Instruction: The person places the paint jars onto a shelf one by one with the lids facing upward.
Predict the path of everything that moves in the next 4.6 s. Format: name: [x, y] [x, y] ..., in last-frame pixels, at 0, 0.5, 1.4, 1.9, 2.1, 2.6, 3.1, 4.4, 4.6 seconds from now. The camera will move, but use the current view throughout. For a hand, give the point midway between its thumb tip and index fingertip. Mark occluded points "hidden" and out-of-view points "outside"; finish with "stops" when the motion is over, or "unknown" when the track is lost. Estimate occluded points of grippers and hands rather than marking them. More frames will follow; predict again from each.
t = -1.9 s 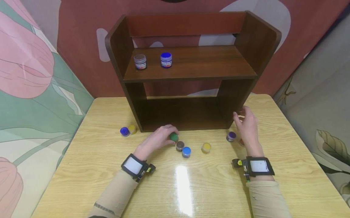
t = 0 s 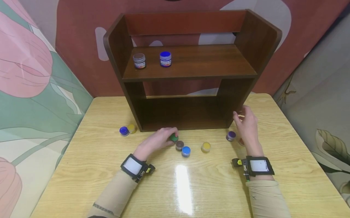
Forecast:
paint jar with green lid: [174, 138] [174, 134] [177, 126] [177, 122] [178, 121] [178, 118] [180, 110] [186, 74] [188, 72]
left hand: [178, 141] [177, 136] [180, 128] [180, 125] [180, 124] [180, 121] [182, 114] [189, 78] [191, 74]

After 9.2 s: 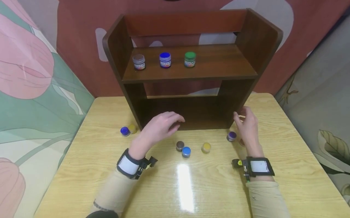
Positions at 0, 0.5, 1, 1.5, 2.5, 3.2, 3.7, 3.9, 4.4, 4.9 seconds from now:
paint jar with brown lid: [180, 145] [180, 145] [180, 146] [180, 146] [177, 140] [176, 140] [175, 139] [175, 139] [176, 140] [177, 135]
left hand: [183, 124] [181, 143] [183, 147] [183, 149] [180, 141] [178, 142] [178, 138] [177, 137] [178, 139] [180, 135]

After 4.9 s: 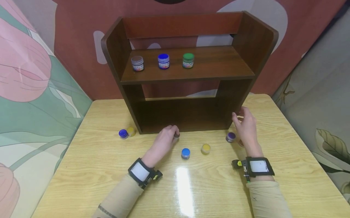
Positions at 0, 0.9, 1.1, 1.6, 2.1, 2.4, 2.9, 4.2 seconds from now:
paint jar with brown lid: [176, 136] [175, 126] [175, 125] [175, 123] [177, 122] [178, 122] [180, 112] [203, 85]
left hand: [179, 136] [179, 127] [179, 125] [178, 123] [180, 123] [181, 122] [184, 114] [208, 85]

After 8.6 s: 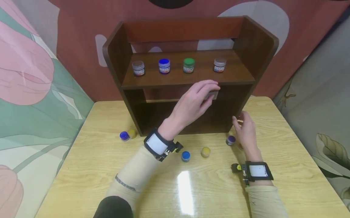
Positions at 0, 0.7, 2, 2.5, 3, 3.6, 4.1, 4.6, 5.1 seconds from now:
paint jar with light blue lid: [186, 156] [186, 156] [185, 144] [184, 144] [183, 144] [184, 145] [185, 141] [186, 135] [185, 131]
left hand: [218, 92] [196, 135] [188, 144] [187, 144] [184, 144] [186, 145] [189, 141] [190, 135] [189, 132]

